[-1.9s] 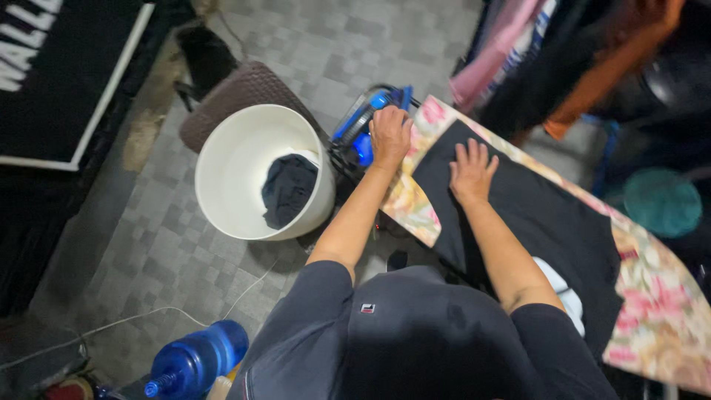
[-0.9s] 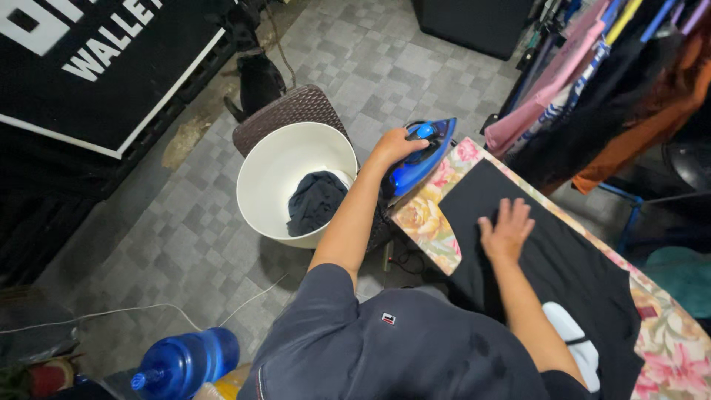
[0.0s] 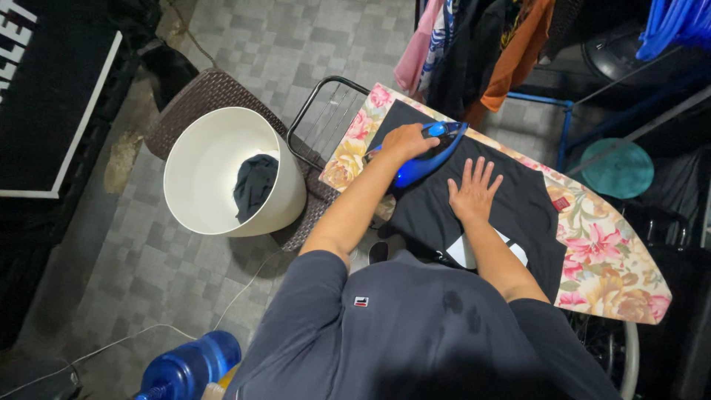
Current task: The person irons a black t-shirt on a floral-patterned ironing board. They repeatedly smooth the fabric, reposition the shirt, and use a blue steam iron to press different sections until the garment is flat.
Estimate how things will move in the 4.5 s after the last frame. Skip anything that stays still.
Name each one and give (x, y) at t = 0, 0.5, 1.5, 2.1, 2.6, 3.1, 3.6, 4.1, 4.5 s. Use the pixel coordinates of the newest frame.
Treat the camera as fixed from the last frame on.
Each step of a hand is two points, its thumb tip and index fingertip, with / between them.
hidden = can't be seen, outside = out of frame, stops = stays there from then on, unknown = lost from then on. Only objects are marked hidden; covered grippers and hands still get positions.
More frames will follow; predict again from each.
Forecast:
blue steam iron: (422, 153) (431, 148) (406, 136) (388, 130) (406, 165) (401, 155) (337, 125) (327, 107) (321, 102)
left hand: (435, 144)/(420, 136) (442, 142)/(425, 136) (409, 122)/(389, 123) (395, 110)/(378, 113) (422, 151)/(406, 144) (422, 135)/(404, 133) (344, 99)/(330, 104) (338, 92)/(324, 94) (360, 86)/(348, 76)
right hand: (449, 181)/(470, 160) (449, 183)/(470, 162) (450, 184)/(471, 161) (452, 182)/(472, 159) (454, 182)/(474, 159) (455, 180)/(475, 156) (458, 178)/(478, 154) (422, 171)/(437, 145) (489, 165)/(507, 146)

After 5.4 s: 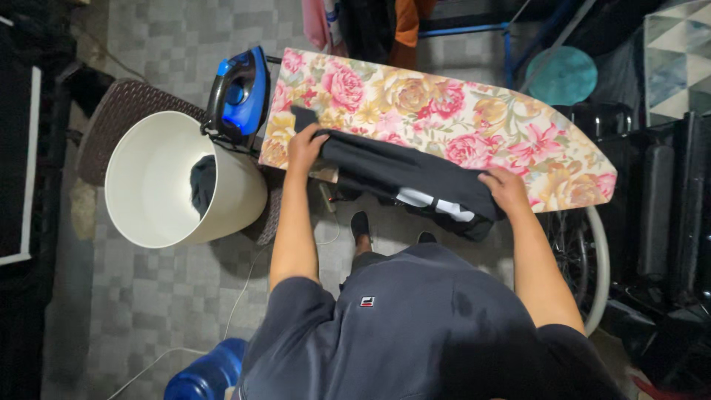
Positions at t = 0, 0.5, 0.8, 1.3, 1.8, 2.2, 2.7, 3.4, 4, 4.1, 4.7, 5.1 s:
black t-shirt with white logo: (411, 180) (384, 157) (397, 134) (389, 137) (392, 141) (394, 145) (394, 147) (409, 177) (412, 142) (412, 142) (416, 157) (420, 150)
left hand: (326, 136)/(321, 129) (274, 105)/(271, 97) (333, 82)/(320, 61) (455, 100)/(450, 89) (407, 122)/(397, 119) (407, 106)/(394, 107) (403, 104)/(398, 110) (365, 117)/(367, 115) (397, 69)/(392, 64) (375, 78)/(372, 74) (343, 92)/(337, 88) (393, 116)/(386, 93)
right hand: (481, 179)/(486, 169) (481, 124)/(488, 122) (504, 115)/(517, 108) (508, 205)/(521, 193) (535, 191)/(544, 187) (532, 162)/(537, 172) (544, 167)/(542, 180) (599, 210)/(598, 211) (547, 149)/(557, 140) (528, 139)/(537, 130) (512, 140)/(523, 133) (559, 160)/(551, 174)

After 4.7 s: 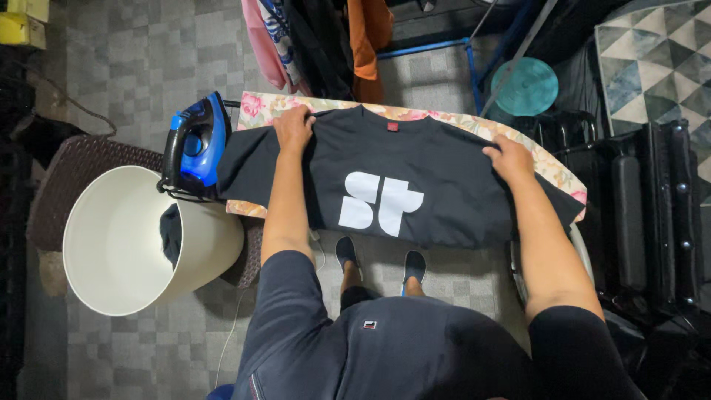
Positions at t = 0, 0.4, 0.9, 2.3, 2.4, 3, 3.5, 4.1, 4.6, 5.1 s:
blue steam iron: (196, 144) (196, 144) (196, 144) (196, 144) (196, 144) (196, 144) (204, 124) (161, 143) (304, 183) (331, 193)
black t-shirt with white logo: (391, 178) (395, 167) (388, 158) (409, 165) (404, 166) (401, 171) (413, 172) stops
left hand: (313, 117)/(307, 114) (365, 137)/(354, 116) (456, 225)/(462, 206) (296, 186)/(286, 193) (292, 191)/(280, 194) (306, 132)/(295, 109) (257, 117)/(237, 107) (195, 135)/(180, 136) (317, 168)/(302, 168) (333, 171)/(319, 165)
right hand: (486, 149)/(497, 141) (533, 167)/(527, 181) (515, 197)/(516, 208) (494, 211)/(501, 211) (496, 213)/(504, 217) (345, 191)/(342, 164) (316, 178)/(315, 150) (350, 160)/(356, 130) (387, 164)/(399, 136) (388, 162)/(398, 132)

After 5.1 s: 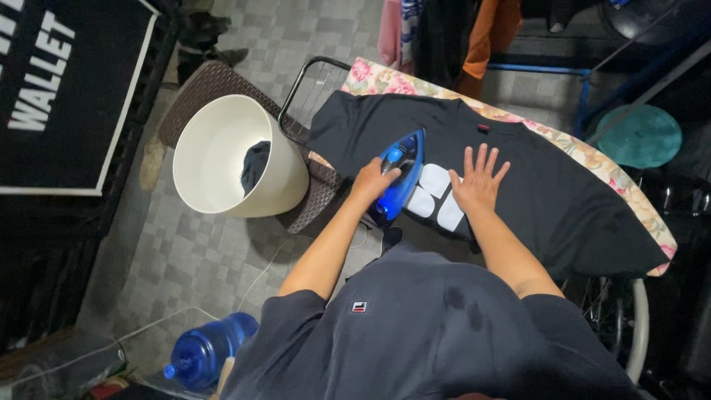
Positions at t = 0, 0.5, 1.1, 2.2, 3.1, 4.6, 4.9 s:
blue steam iron: (397, 177) (405, 143) (414, 149) (526, 196) (555, 162) (409, 143) (394, 149)
black t-shirt with white logo: (478, 183) (478, 183) (478, 183) (464, 153) (472, 158) (466, 170) (466, 170)
left hand: (397, 163)/(384, 156) (408, 134)/(394, 125) (417, 146)/(410, 129) (519, 189)/(498, 185) (541, 155)/(518, 150) (411, 130)/(399, 120) (403, 139)/(391, 128)
right hand: (451, 171)/(470, 146) (451, 173)/(471, 148) (482, 174)/(511, 154) (589, 172)/(596, 174) (598, 173)/(601, 178) (456, 163)/(470, 137) (440, 154)/(461, 132)

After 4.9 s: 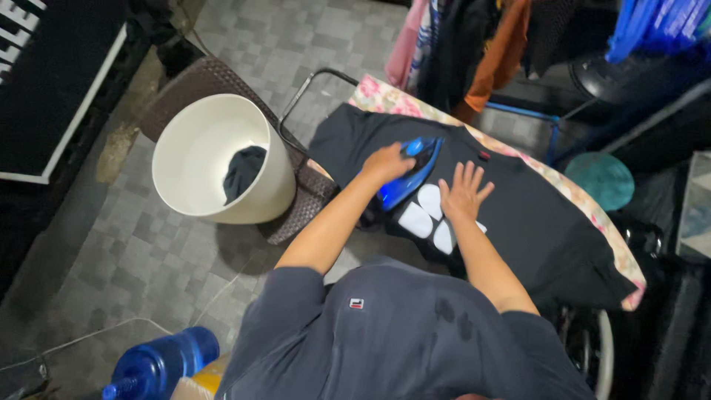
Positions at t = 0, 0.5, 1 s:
blue steam iron: (407, 173) (394, 157) (383, 157)
left hand: (412, 164)/(399, 152) (401, 147)/(385, 143) (394, 146)/(377, 142)
right hand: (441, 183)/(462, 164) (429, 184)/(447, 163) (429, 181)/(448, 161)

